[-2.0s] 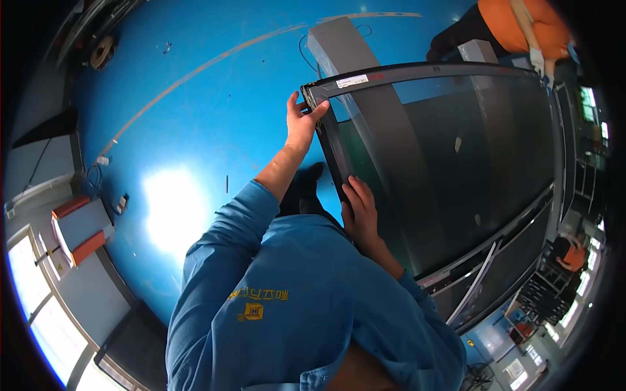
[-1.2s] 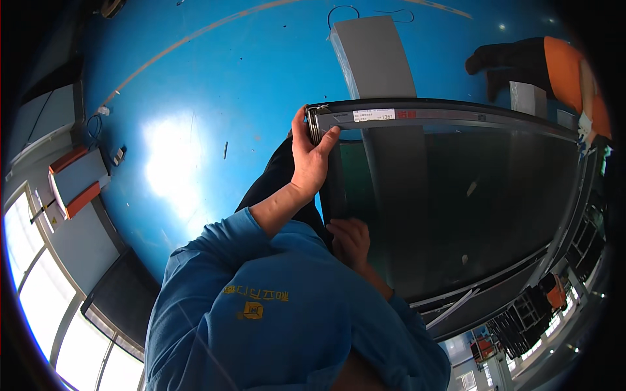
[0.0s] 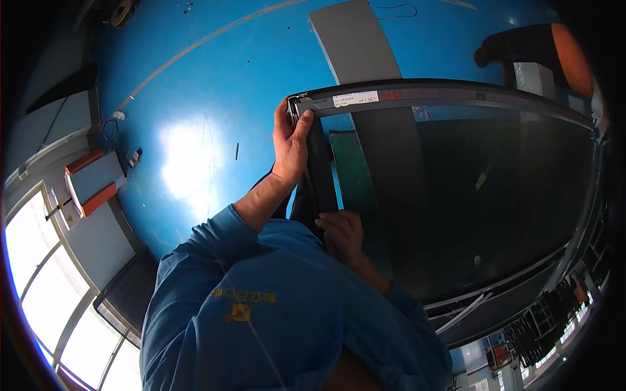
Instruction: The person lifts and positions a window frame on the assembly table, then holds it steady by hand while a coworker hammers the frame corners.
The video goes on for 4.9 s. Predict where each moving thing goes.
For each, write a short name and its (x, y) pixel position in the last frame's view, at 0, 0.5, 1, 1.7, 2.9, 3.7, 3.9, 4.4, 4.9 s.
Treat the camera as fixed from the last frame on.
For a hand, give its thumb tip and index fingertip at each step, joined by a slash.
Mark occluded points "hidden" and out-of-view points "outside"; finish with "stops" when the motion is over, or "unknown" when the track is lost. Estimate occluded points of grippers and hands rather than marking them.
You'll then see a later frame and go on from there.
large dark window frame with mesh screen: (466, 199) (465, 199) (460, 197) (459, 198) (457, 218) (457, 225) (456, 230) (461, 232) (448, 245)
left hand: (311, 115)/(292, 97) (314, 122)/(294, 101) (318, 120)/(296, 100) (320, 121)/(297, 101) (337, 125)/(320, 111) (329, 134)/(318, 122) (321, 133)/(315, 122) (323, 113)/(329, 98) (307, 142)/(329, 113)

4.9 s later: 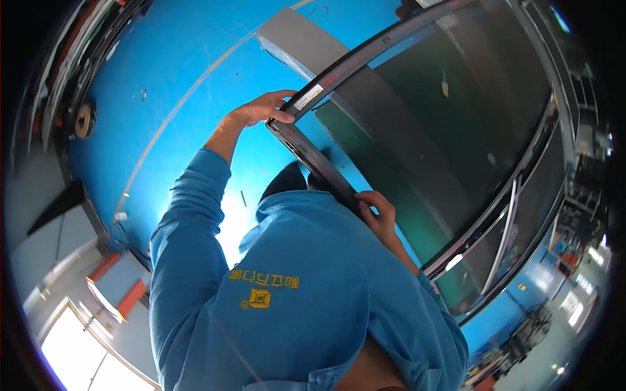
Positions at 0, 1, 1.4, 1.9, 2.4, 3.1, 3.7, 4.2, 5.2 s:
large dark window frame with mesh screen: (445, 132) (423, 149) (424, 148) (425, 148) (424, 149) (449, 134) stops
right hand: (363, 204)/(358, 198) (383, 230)/(377, 224) stops

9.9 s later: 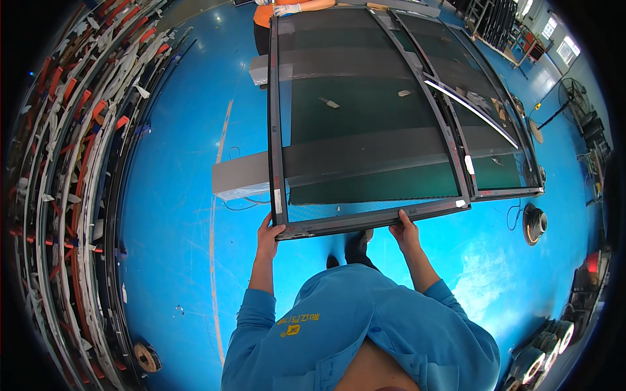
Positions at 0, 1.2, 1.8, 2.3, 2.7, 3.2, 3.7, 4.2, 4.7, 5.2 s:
large dark window frame with mesh screen: (355, 119) (355, 120) (355, 120) (355, 119) (355, 119) (356, 119) (355, 121) (349, 132) (356, 122) (363, 109)
left hand: (283, 228)/(275, 212) (283, 228)/(275, 211) (283, 228)/(274, 212) (283, 228)/(274, 212) (283, 228)/(274, 211) (283, 228)/(274, 211) (278, 222)/(270, 207) (260, 221)/(266, 212) (268, 222)/(258, 222) (255, 222)/(258, 221)
right hand: (404, 212)/(398, 218) (404, 212)/(398, 217) (403, 212)/(398, 217) (403, 213)/(398, 218) (404, 214)/(398, 218) (403, 214)/(397, 218) (400, 211)/(393, 215) (397, 207)/(389, 211) (390, 216)/(381, 227) (441, 170)/(441, 164)

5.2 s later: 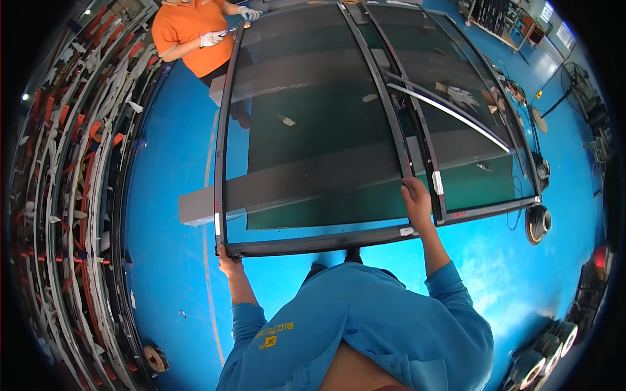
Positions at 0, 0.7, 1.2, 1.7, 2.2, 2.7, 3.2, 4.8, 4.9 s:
large dark window frame with mesh screen: (309, 129) (313, 128) (309, 128) (311, 128) (310, 129) (309, 129) (309, 129) (302, 151) (302, 152)
left hand: (219, 245)/(223, 243) (217, 247)/(221, 247) (219, 249)/(222, 250) (219, 249)/(223, 251) (219, 250)/(223, 251) (218, 251)/(223, 252) (219, 250)/(223, 251) (240, 245)/(240, 248) (240, 244)/(240, 248)
right hand: (400, 191)/(401, 183) (395, 150)/(398, 134) unknown

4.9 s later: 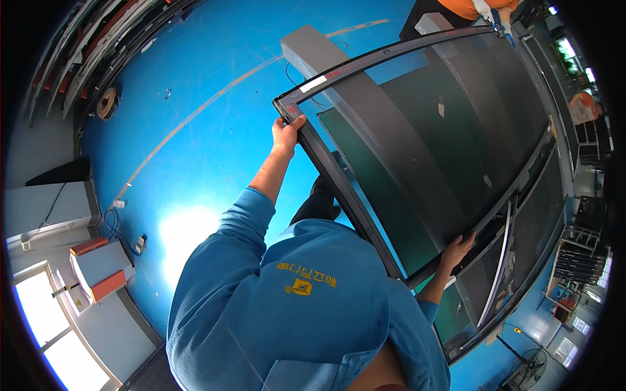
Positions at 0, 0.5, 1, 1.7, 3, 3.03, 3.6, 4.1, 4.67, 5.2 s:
large dark window frame with mesh screen: (431, 142) (432, 146) (431, 135) (428, 152) (443, 164) (443, 165) (436, 163) (430, 152) stops
left hand: (302, 117)/(294, 118) (300, 115)/(293, 117) (292, 110)/(278, 111) (274, 111)/(274, 113) (281, 80)/(285, 88) (281, 80)/(285, 88) (276, 82)/(277, 88) (260, 79)/(262, 85) (266, 87)/(267, 90) (269, 89)/(271, 94)
right hand: (460, 237)/(474, 232) (462, 238)/(475, 233) (464, 242)/(476, 237) (459, 240)/(471, 236) (399, 279)/(394, 277) (399, 279)/(394, 277) (397, 284)/(392, 279) (391, 284)/(389, 280) (389, 288)/(386, 283) (391, 290)/(388, 282)

